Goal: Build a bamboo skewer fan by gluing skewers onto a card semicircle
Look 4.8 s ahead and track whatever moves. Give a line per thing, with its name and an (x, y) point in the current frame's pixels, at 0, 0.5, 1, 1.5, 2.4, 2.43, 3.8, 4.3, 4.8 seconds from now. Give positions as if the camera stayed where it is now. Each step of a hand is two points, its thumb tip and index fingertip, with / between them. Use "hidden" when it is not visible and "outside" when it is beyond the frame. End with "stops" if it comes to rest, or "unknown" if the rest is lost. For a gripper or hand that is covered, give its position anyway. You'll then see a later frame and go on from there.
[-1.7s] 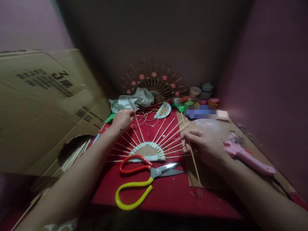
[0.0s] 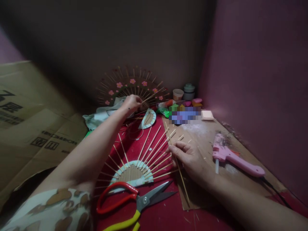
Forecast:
scissors with red and yellow handles: (136, 204) (136, 204) (136, 204) (136, 204) (136, 204) (136, 204) (136, 204) (138, 206) (93, 195)
bamboo skewer: (177, 163) (180, 165) (180, 164) (189, 165) (195, 177) (195, 177) (205, 208) (200, 230) (188, 219)
bamboo skewer: (148, 98) (143, 107) (146, 109) (149, 119) (185, 116) (185, 116) (197, 144) (167, 176) (160, 170)
left hand: (140, 105)/(141, 104) (126, 103)/(126, 103) (136, 120)/(135, 120) (176, 167)/(174, 175) (205, 181)/(205, 184) (205, 181)/(205, 184) (204, 157)/(203, 163) (121, 225)/(130, 206) (94, 215)/(103, 177)
right hand: (167, 146)/(172, 158) (171, 142)/(171, 149) (172, 141)/(170, 149) (184, 167)/(182, 169) (193, 184)/(184, 180) (193, 184)/(184, 180) (193, 178)/(190, 180) (161, 189)/(161, 187) (158, 178)/(156, 182)

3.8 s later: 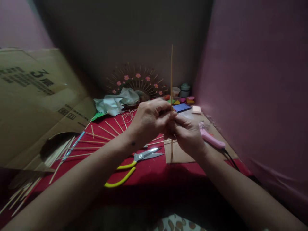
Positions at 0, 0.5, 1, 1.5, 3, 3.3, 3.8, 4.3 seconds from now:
scissors with red and yellow handles: (134, 159) (134, 161) (105, 144) (117, 147) (123, 151) (125, 149) (124, 148) (125, 151)
bamboo skewer: (172, 136) (169, 152) (164, 148) (164, 153) (162, 159) (162, 157) (160, 151) (163, 151)
bamboo skewer: (172, 105) (155, 127) (152, 126) (152, 130) (147, 141) (148, 137) (146, 133) (147, 135)
left hand: (175, 112)/(175, 116) (122, 168)/(128, 160) (107, 152)/(112, 135) (122, 149)/(127, 135) (119, 154)/(135, 143) (123, 154)/(134, 143) (121, 154)/(130, 146) (119, 153)/(130, 142)
right hand: (167, 120)/(167, 126) (151, 132)/(151, 134) (150, 128)/(148, 133) (152, 134)/(150, 139) (149, 143)/(147, 151) (149, 139)/(146, 145) (145, 133)/(150, 133) (148, 137)/(151, 140)

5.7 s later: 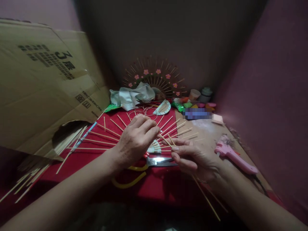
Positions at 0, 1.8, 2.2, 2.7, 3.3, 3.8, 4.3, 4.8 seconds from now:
bamboo skewer: (200, 180) (193, 158) (193, 150) (191, 150) (194, 155) (199, 151) (202, 143) (198, 125)
bamboo skewer: (173, 149) (190, 158) (189, 149) (188, 150) (190, 153) (196, 148) (201, 142) (192, 159)
bamboo skewer: hidden hidden hidden hidden (118, 93) (198, 101) (197, 99) (187, 100)
left hand: (161, 136)/(158, 133) (128, 122)/(128, 124) (157, 103)/(155, 100) (163, 101)/(162, 98) (144, 99)/(140, 99) (192, 118)/(187, 118) (200, 111)/(196, 115) (195, 129)/(191, 142)
right hand: (172, 150)/(165, 144) (182, 128)/(181, 129) (184, 124)/(184, 126) (182, 125)/(182, 128) (185, 123)/(183, 126) (190, 121)/(190, 125) (199, 123)/(196, 125) (194, 104)/(193, 110)

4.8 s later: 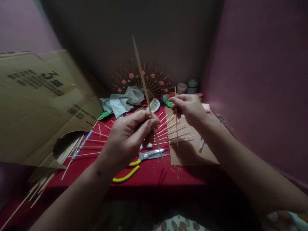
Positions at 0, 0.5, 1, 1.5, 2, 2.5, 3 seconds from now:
bamboo skewer: (177, 117) (186, 119) (192, 123) hidden hidden hidden hidden
bamboo skewer: (158, 144) (148, 143) (163, 129) (172, 131) (175, 137) (175, 137) (175, 143)
bamboo skewer: (147, 98) (143, 98) (173, 97) (172, 93) (175, 94) (176, 99) (180, 99)
left hand: (159, 120)/(158, 132) (152, 140)/(151, 142) (161, 149)/(161, 155) (174, 138)/(177, 141) (177, 142)/(179, 144) (177, 143)/(177, 146) (177, 146)/(178, 147)
right hand: (169, 99)/(170, 104) (174, 103)/(173, 98) (185, 108)/(184, 106) (167, 125)/(171, 128) (173, 126)/(174, 131) (172, 125)/(169, 127) (170, 125)/(171, 129)

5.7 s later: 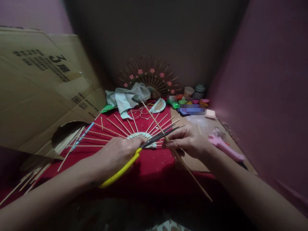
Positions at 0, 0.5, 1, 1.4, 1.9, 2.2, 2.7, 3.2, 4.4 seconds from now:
scissors with red and yellow handles: (139, 150) (138, 150) (138, 150) (138, 150) (138, 153) (143, 158) stops
bamboo skewer: (189, 171) hidden hidden hidden hidden (200, 155) (194, 165) (187, 176) hidden
bamboo skewer: (171, 144) (166, 137) (166, 144) (168, 139) (179, 127) (180, 130) (166, 140) (164, 136) (201, 130)
right hand: (165, 146)/(166, 149) (164, 140)/(162, 146) (168, 147)/(166, 155) (168, 141)/(166, 147) (186, 136)/(187, 141) (181, 130)/(179, 136) (165, 142)/(163, 148) (163, 139)/(161, 144) (193, 114)/(195, 114)

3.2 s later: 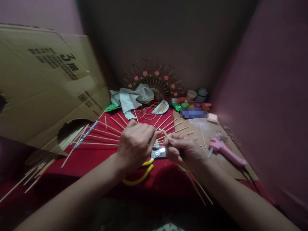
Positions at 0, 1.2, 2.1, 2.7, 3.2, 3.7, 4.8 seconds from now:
scissors with red and yellow handles: (152, 157) (152, 157) (148, 156) (131, 105) (128, 99) hidden hidden
pink hot glue gun: (226, 151) (226, 151) (226, 151) hidden hidden hidden (220, 148)
bamboo skewer: (168, 137) (203, 133) (197, 132) (190, 140) (187, 139) (182, 136) (201, 135)
crumpled pale cloth: (131, 97) (131, 97) (131, 97) (131, 97) (131, 97) (143, 94) (142, 91)
left hand: (159, 134)/(152, 139) (91, 191)/(99, 184) (147, 162)/(152, 149) (128, 111)/(132, 106) (126, 100)/(128, 98) (141, 98)/(141, 97) (148, 96)/(147, 97)
right hand: (168, 139)/(166, 145) (196, 117)/(197, 117) (197, 108)/(199, 119) (196, 112)/(195, 121) (194, 114)/(193, 121) (194, 113)/(195, 118) (225, 154)/(221, 140)

